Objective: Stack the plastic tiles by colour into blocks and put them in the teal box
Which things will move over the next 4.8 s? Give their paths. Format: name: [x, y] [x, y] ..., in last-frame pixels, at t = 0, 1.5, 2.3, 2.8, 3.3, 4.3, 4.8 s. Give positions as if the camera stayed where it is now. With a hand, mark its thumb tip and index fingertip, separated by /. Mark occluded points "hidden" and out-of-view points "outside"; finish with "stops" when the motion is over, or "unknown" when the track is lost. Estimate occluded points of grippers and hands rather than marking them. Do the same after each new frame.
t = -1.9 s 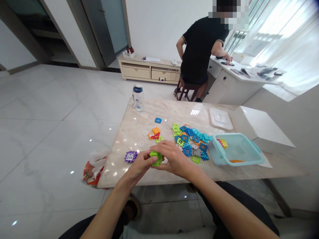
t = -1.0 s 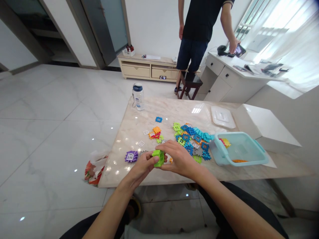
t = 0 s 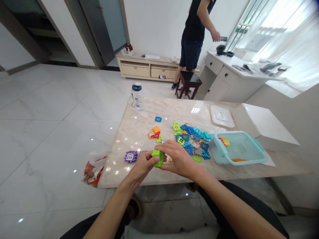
stack of lime green tiles: [158, 158] [159, 153] [157, 153] [161, 166] [186, 158] [182, 163] [183, 166]
left hand: [160, 158]/[164, 158] [166, 157]/[163, 155] [163, 156]/[160, 156] [161, 183]/[158, 175] outside outside outside
right hand: [158, 164]/[153, 151] [162, 159]/[160, 151] [160, 158]/[157, 150] [159, 173]/[163, 164] [185, 169]/[188, 157] [182, 176]/[184, 162] [182, 179]/[185, 166]

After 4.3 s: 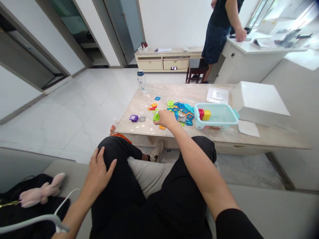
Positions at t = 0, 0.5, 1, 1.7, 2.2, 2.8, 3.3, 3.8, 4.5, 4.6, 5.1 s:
stack of lime green tiles: [157, 117] [155, 117] [162, 120] [160, 118] [167, 122] [177, 120] [192, 126] [182, 128] [179, 131] [181, 132] [164, 124]
left hand: [114, 161]/[103, 148] [142, 159]/[135, 143] [157, 158]/[151, 142] [150, 155]/[148, 143] [144, 160]/[140, 144] [162, 159]/[163, 143] [186, 156]/[190, 139] [181, 161]/[183, 143] [170, 173]/[169, 153] [170, 173]/[170, 154] [153, 136]/[157, 137]
right hand: [155, 124]/[159, 118] [153, 123]/[158, 119] [159, 125]/[164, 121] [155, 122]/[161, 117] [162, 125]/[168, 123] [173, 122]/[176, 118] [188, 129]/[191, 120] [179, 131]/[181, 122] [175, 132]/[178, 125] [175, 133]/[179, 126] [159, 130]/[161, 122]

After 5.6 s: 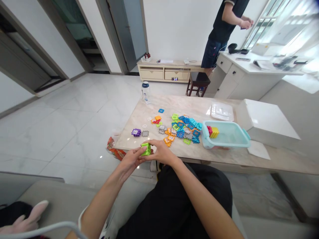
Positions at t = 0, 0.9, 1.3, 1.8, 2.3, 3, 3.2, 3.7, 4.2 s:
stack of lime green tiles: [146, 149] [147, 155] [148, 154] [146, 156] stops
left hand: [147, 148]/[148, 150] [152, 156]/[152, 153] [152, 156]/[153, 153] [149, 153]/[151, 156] stops

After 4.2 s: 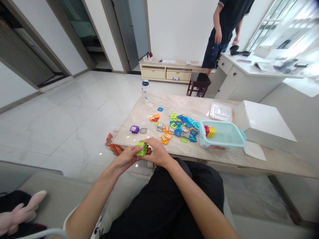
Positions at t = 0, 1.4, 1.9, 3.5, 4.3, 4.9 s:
stack of lime green tiles: [142, 149] [146, 143] [149, 140] [155, 139] stops
left hand: [145, 147]/[148, 148] [149, 144]/[145, 141] [151, 140]/[149, 138] [159, 136]/[150, 135] [192, 173]/[196, 168] [161, 161]/[161, 149]
right hand: [138, 158]/[139, 144] [145, 149]/[146, 136] [153, 138]/[152, 137] [177, 134]/[174, 134] [181, 135]/[179, 136] [176, 121]/[175, 119]

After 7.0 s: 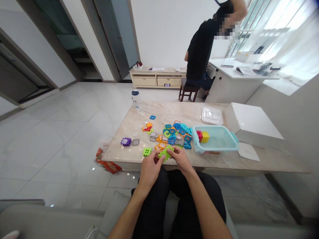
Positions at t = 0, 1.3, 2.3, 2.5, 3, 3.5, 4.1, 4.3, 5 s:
small bunch of lime green tiles: [166, 153] [166, 147] [163, 150] [164, 151] [166, 152] [167, 151] [168, 152] [167, 152] [156, 151]
left hand: [165, 156]/[163, 154] [163, 149]/[158, 150] [165, 151]/[162, 149] [166, 152]/[164, 150] [169, 155]/[169, 152] [169, 155]/[169, 153] [169, 155]/[169, 154] [168, 154]/[169, 153] [131, 187]/[133, 181]
right hand: [166, 150]/[168, 152] [172, 148]/[173, 155] [165, 158]/[164, 144] [165, 157]/[164, 144] [168, 156]/[167, 144] [168, 156]/[167, 144] [168, 155]/[167, 144] [167, 157]/[167, 145] [153, 156]/[155, 147]

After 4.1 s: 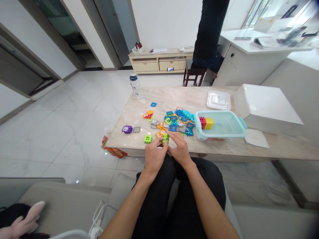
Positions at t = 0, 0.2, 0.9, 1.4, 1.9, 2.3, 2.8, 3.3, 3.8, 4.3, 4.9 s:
stack of lime green tiles: [148, 139] [148, 139] [148, 139] [148, 139] [148, 141] [143, 139] [127, 199] [132, 224] [127, 226] [110, 213] [97, 198]
small bunch of lime green tiles: [165, 139] [165, 139] [155, 138] [149, 137] [149, 139] [146, 136] [137, 197] [143, 221] [139, 224] [122, 212] [109, 198]
left hand: [167, 142]/[167, 141] [165, 141]/[167, 139] [131, 171]/[133, 166] [132, 183]/[137, 180] [132, 183]/[137, 181] [123, 173]/[129, 171] [131, 198]/[152, 187] [142, 225]/[157, 210] [138, 236]/[152, 211] [118, 219]/[140, 199] [102, 210]/[125, 187]
right hand: [166, 142]/[164, 131] [165, 143]/[164, 131] [152, 143]/[154, 134] [148, 143]/[150, 136] [148, 144]/[151, 139] [142, 143]/[145, 135] [136, 202]/[125, 188] [130, 234]/[123, 202] outside/[116, 205] [115, 222]/[105, 194] [106, 207]/[95, 184]

